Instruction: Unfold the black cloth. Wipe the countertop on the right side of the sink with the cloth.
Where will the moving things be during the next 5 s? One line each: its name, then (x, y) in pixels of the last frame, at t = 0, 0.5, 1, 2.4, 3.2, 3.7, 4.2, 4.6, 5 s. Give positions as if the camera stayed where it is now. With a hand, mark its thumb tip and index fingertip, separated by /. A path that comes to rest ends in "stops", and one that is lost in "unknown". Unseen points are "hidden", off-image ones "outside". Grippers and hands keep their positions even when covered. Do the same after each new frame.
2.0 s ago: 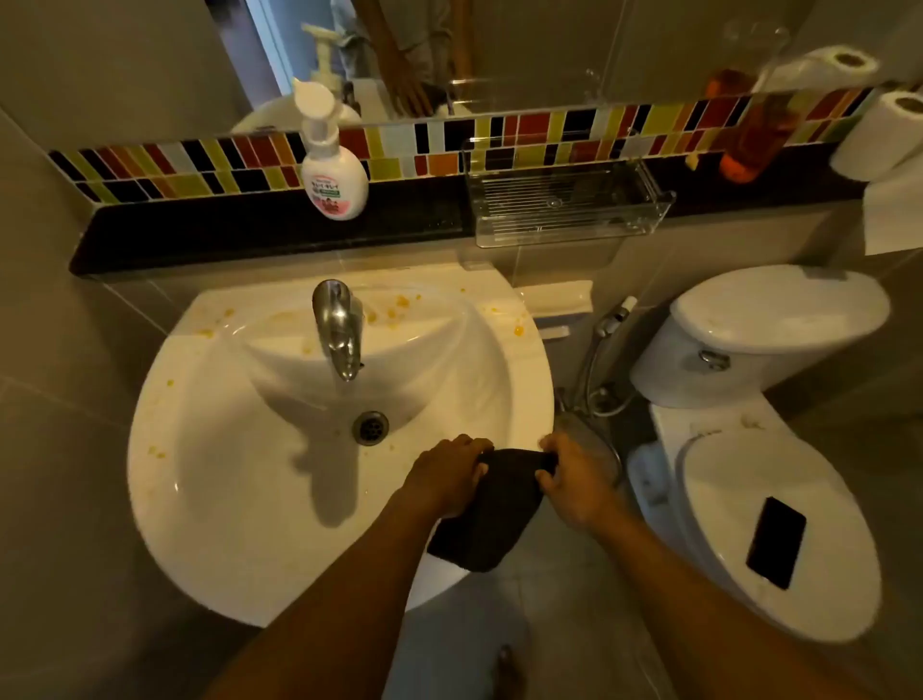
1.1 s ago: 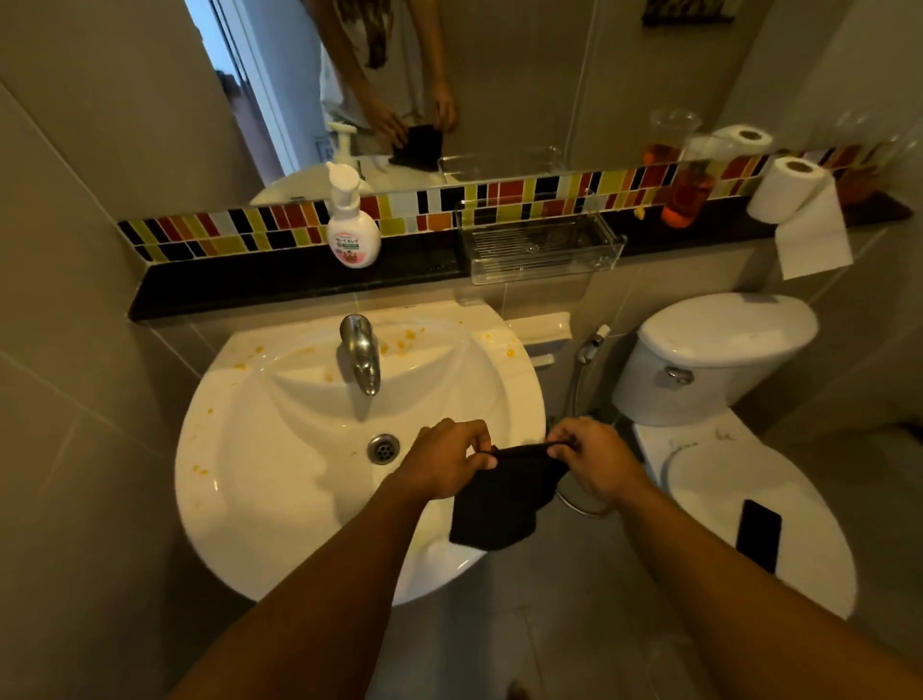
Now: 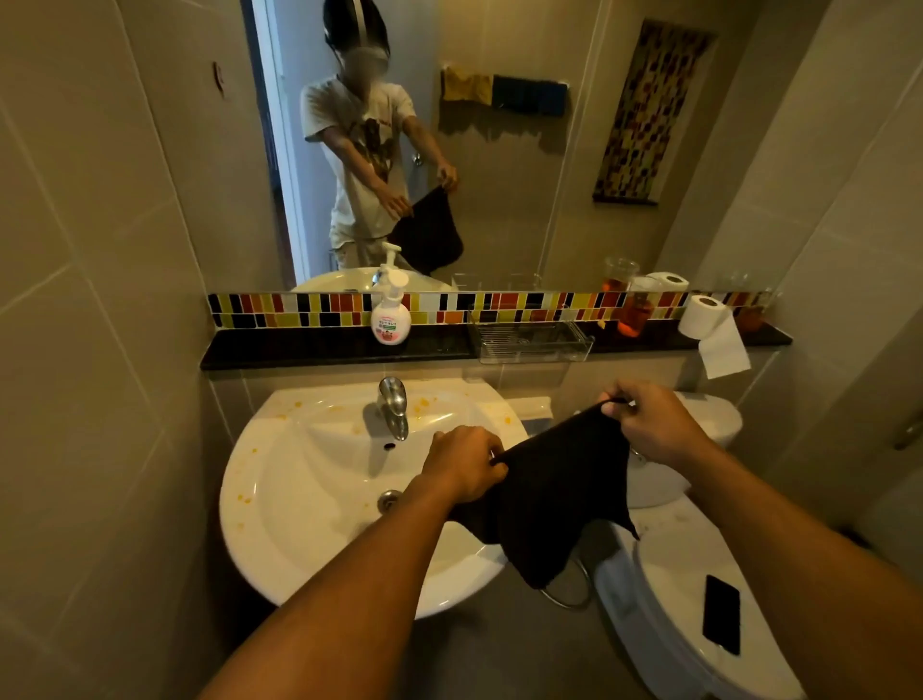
black cloth: (555, 491) (557, 529) (533, 498) (493, 515) (494, 460) (483, 433) (489, 445) (493, 497) (487, 452)
left hand: (506, 464)/(502, 457) (485, 466)/(489, 459) (480, 446)/(483, 444) (429, 411)/(415, 386) (408, 396)/(397, 382) stops
right hand: (608, 408)/(596, 406) (642, 450)/(636, 453) (615, 463)/(615, 463) (499, 493)/(524, 464) (493, 423)/(502, 403) (458, 402)/(456, 382) (498, 443)/(501, 421) (506, 481)/(517, 462) (476, 415)/(475, 395)

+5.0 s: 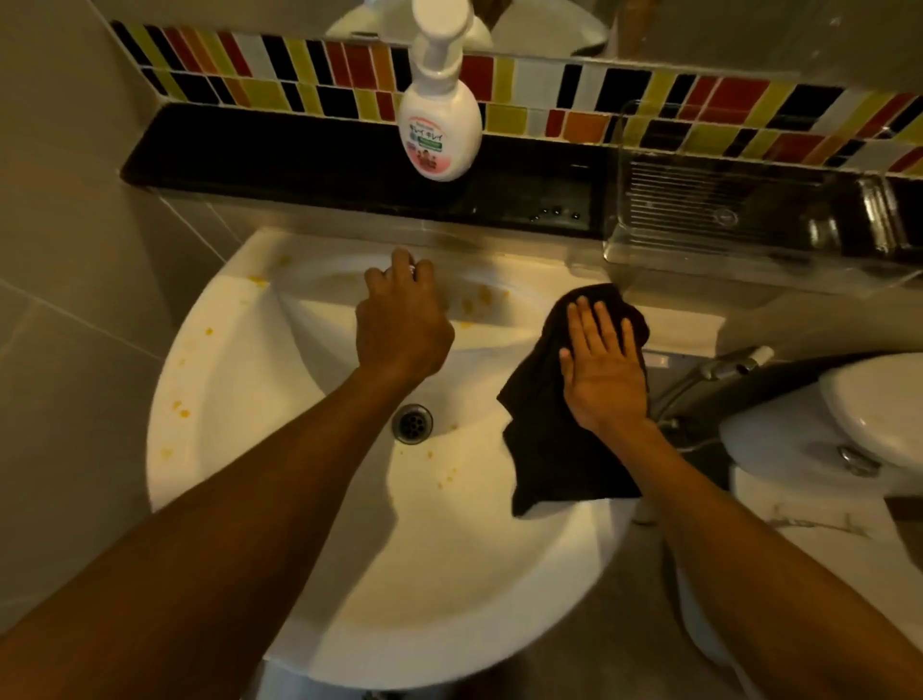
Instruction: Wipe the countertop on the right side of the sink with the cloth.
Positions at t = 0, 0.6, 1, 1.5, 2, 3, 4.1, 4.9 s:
black cloth: (562, 419) (555, 329) (543, 340) (486, 341) (554, 354) (537, 331) (506, 325) (506, 337)
right hand: (565, 349)/(576, 307) (464, 305)/(462, 274) (470, 319)/(475, 286) (493, 320)/(507, 281) (587, 333)/(618, 303) (544, 323)/(574, 282) (471, 309)/(476, 271) (501, 335)/(508, 308)

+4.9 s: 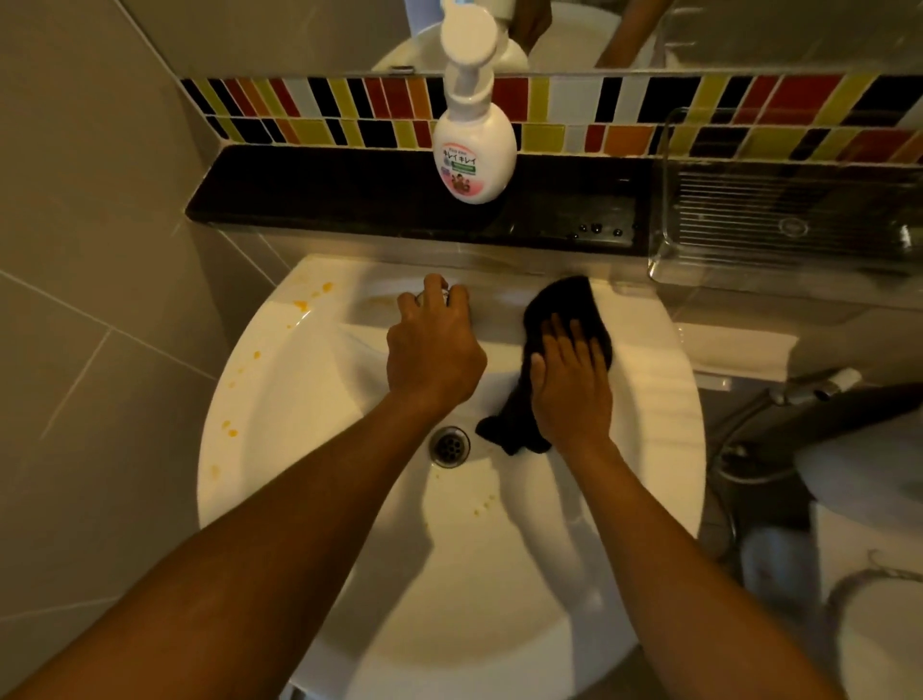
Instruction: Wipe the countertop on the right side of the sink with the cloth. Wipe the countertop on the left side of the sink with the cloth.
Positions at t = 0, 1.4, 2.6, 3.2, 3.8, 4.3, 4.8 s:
black cloth: (545, 361) (608, 410) (634, 604) (361, 693) outside outside (186, 600)
left hand: (463, 330)/(457, 293) (467, 337)/(454, 297) (621, 526)/(627, 505) (373, 632)/(395, 548) outside outside/(3, 665) (95, 560)/(99, 541)
right hand: (539, 358)/(548, 330) (685, 434)/(693, 434) (699, 595)/(706, 583) (463, 625)/(490, 626) (77, 654)/(130, 604) (161, 618)/(180, 575) (212, 524)/(224, 476)

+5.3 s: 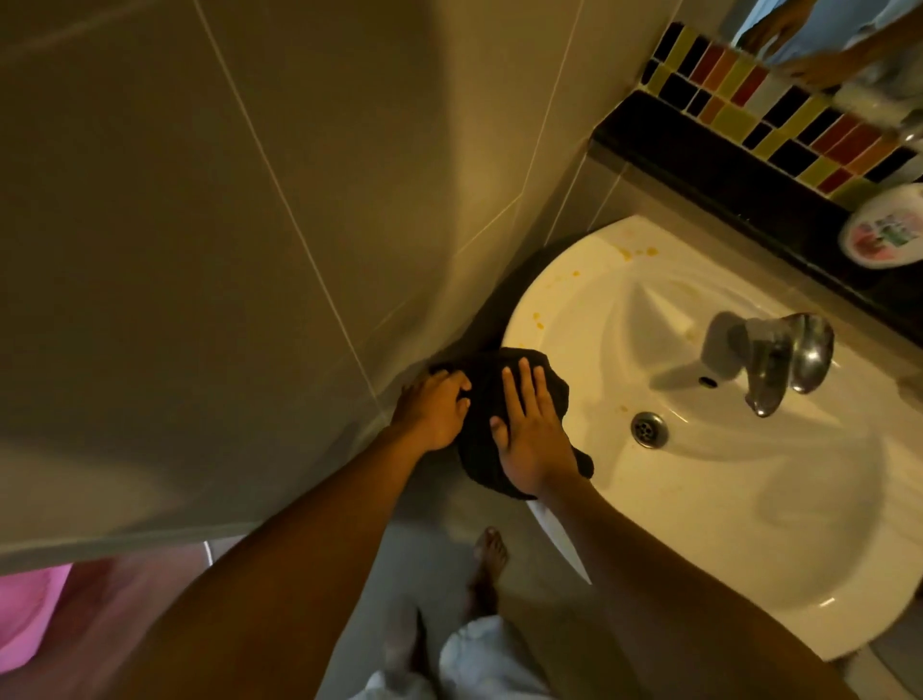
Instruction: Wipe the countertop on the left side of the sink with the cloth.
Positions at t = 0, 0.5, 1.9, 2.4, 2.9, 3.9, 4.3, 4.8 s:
black cloth: (498, 419) (533, 328) (657, 288) (662, 316) (669, 316) (656, 285) (633, 266) (673, 299)
left hand: (465, 398)/(466, 389) (504, 346)/(494, 346) (560, 326)/(528, 276) stops
right hand: (495, 415)/(509, 371) (523, 287)/(538, 260) (669, 321)/(699, 299) (663, 337)/(688, 307) (657, 310)/(680, 282) (632, 245)/(643, 224) (647, 256)/(663, 233) (670, 307)/(703, 290)

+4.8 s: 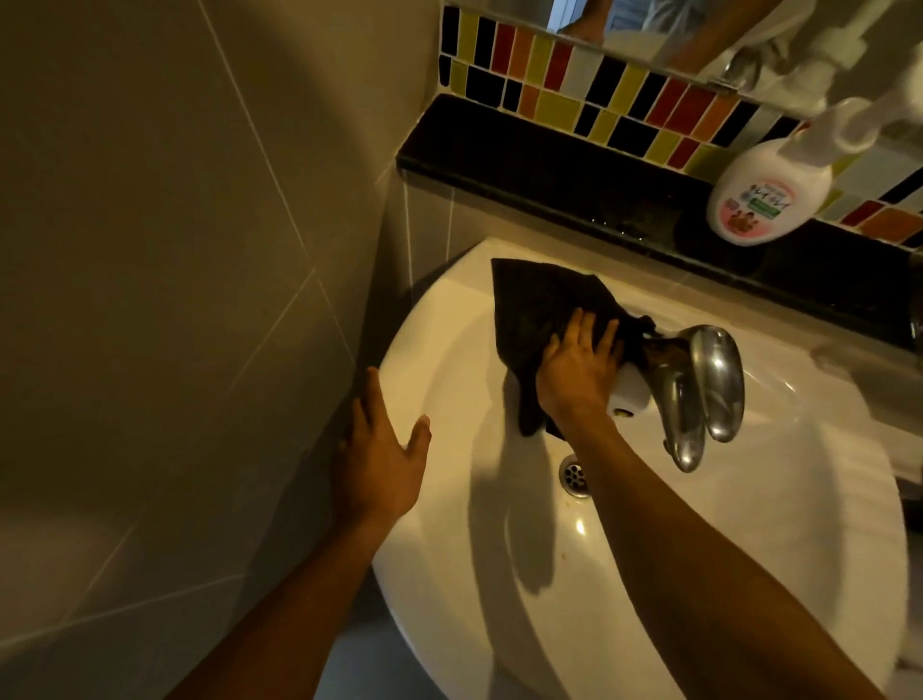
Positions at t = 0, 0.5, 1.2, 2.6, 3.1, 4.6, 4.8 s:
black cloth: (555, 329) (538, 319) (485, 299) (529, 325) (460, 317) (417, 605) (421, 624)
left hand: (428, 417)/(367, 369) (428, 417)/(365, 369) (427, 417)/(364, 368) (426, 419)/(363, 371) (412, 410)/(349, 373) (379, 588)/(386, 556) (387, 592)/(397, 572)
right hand: (554, 341)/(584, 309) (507, 304)/(516, 269) (433, 309)/(431, 272) (487, 320)/(501, 289) (420, 342)/(407, 317) (424, 549)/(394, 501) (424, 567)/(423, 544)

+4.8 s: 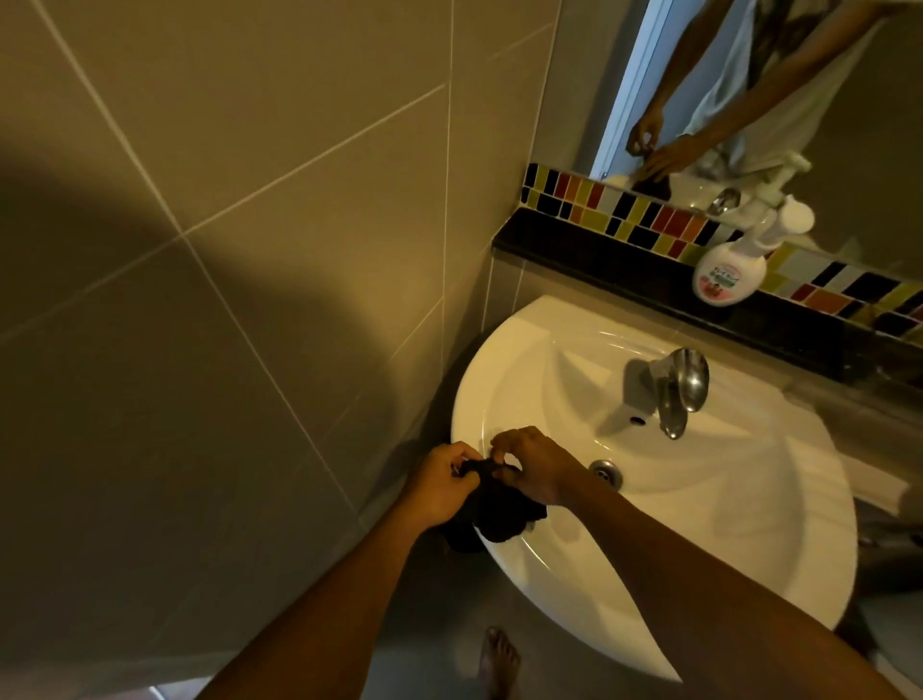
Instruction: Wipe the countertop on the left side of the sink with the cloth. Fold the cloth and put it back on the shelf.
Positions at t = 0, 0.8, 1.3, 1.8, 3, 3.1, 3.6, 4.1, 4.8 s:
black cloth: (493, 505) (543, 483) (588, 497) (594, 433) (588, 484) (580, 482) (633, 489) (655, 474) (597, 498)
left hand: (475, 478)/(482, 467) (594, 437)/(615, 416) (597, 413)/(612, 387) (605, 348)/(610, 338) (618, 366)/(619, 369) (615, 358)/(612, 359) (580, 422)/(602, 407) (630, 398)/(631, 367) (563, 419)/(557, 388)
right hand: (498, 471)/(496, 463) (607, 436)/(588, 392) (676, 443)/(713, 467) (740, 435)/(728, 417) (648, 392)/(613, 390) (629, 404)/(609, 378) (717, 370)/(692, 360) (768, 409)/(760, 383) (670, 464)/(664, 435)

